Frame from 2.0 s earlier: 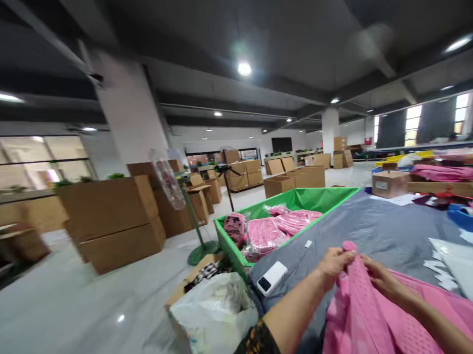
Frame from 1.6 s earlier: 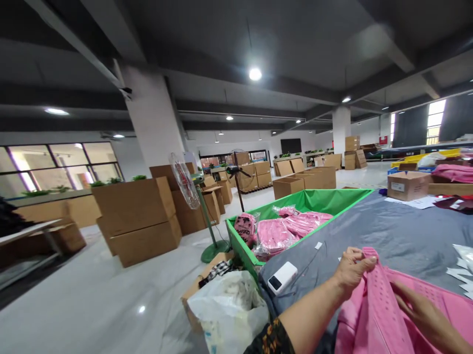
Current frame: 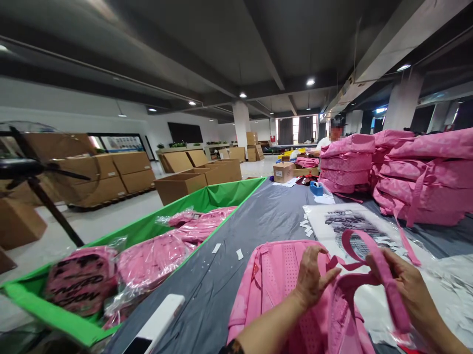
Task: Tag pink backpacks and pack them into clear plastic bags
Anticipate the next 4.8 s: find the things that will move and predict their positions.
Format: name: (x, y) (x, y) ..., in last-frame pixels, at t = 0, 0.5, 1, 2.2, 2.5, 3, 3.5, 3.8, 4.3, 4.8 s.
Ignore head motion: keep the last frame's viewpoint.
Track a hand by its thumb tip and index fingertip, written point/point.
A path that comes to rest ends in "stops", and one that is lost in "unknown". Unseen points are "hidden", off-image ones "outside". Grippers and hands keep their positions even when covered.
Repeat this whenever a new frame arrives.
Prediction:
pink backpack: (299, 310) (301, 332) (296, 312) outside (299, 331) (295, 313) (303, 306) (302, 301) (293, 297) (304, 331)
left hand: (341, 267)/(335, 254) (330, 279)/(331, 292) unknown
right hand: (360, 260)/(365, 262) (332, 232)/(332, 228) (295, 255)/(296, 240) (306, 284)/(300, 275) (299, 259)/(296, 253) (298, 255)/(302, 257) (314, 247)/(309, 241) (311, 248)/(312, 243) (262, 247)/(265, 242) (283, 291)/(273, 284)

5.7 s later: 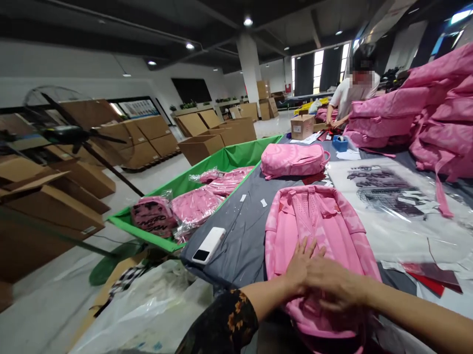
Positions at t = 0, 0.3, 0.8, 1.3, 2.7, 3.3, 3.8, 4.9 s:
pink backpack: (319, 258) (314, 252) (311, 264) (309, 247) (313, 250) (316, 262) stops
clear plastic bag with black print: (384, 202) (384, 202) (384, 202) (384, 202) (396, 198) (342, 216) (331, 230) (319, 212)
left hand: (322, 272)/(324, 248) (314, 260)/(318, 241) (324, 268)/(318, 241) (323, 253)/(319, 232) (332, 253)/(323, 230) (300, 229)/(299, 241) (288, 245)/(292, 225) (264, 203)/(265, 210)
right hand: (318, 290)/(309, 287) (313, 304)/(308, 302) (325, 250)/(319, 246) (399, 216)/(410, 222) (423, 168)/(426, 176) (311, 237)/(322, 239) (310, 249)/(304, 235) (384, 245)/(384, 239)

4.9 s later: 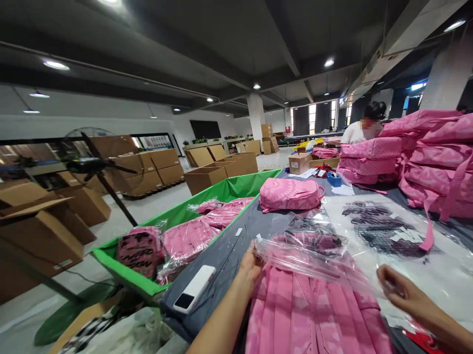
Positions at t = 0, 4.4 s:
pink backpack: (314, 310) (313, 266)
clear plastic bag with black print: (314, 251) (316, 295)
left hand: (259, 239)/(259, 247) (349, 307)/(371, 321)
right hand: (381, 291)/(381, 284) outside

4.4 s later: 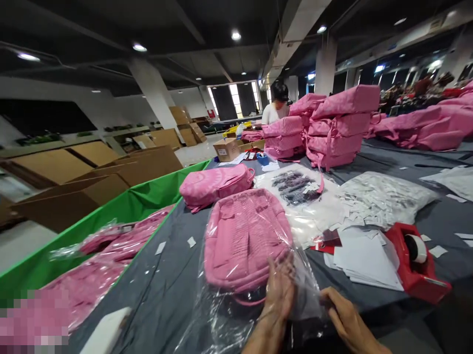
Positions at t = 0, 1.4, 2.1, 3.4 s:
clear plastic bag with black print: (250, 261) (257, 256) (258, 257) (259, 261)
right hand: (330, 302)/(322, 299) (296, 283)/(288, 271) (292, 327)/(290, 345) (333, 315)/(328, 309)

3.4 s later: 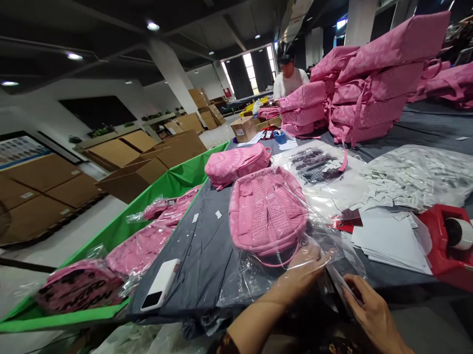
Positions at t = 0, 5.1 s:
left hand: (324, 267)/(334, 250) (222, 267)/(220, 262)
right hand: (346, 287)/(341, 281) (337, 227)/(340, 229)

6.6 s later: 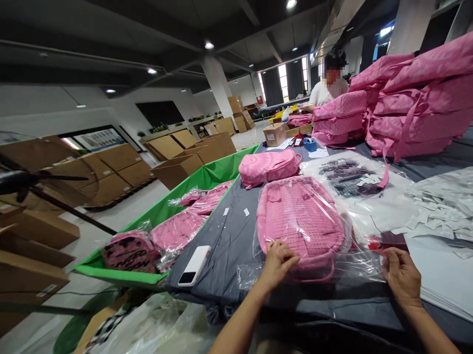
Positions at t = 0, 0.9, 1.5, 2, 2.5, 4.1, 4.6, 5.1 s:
clear plastic bag with black print: (307, 236) (296, 229) (297, 233) (304, 232) stops
strip of clear tape: hidden hidden outside (386, 275) (319, 234) hidden hidden hidden
left hand: (301, 257)/(298, 264) (304, 256)/(294, 265) (306, 256)/(293, 265) (302, 254)/(292, 264) (302, 252)/(292, 264) (278, 252)/(275, 254) stops

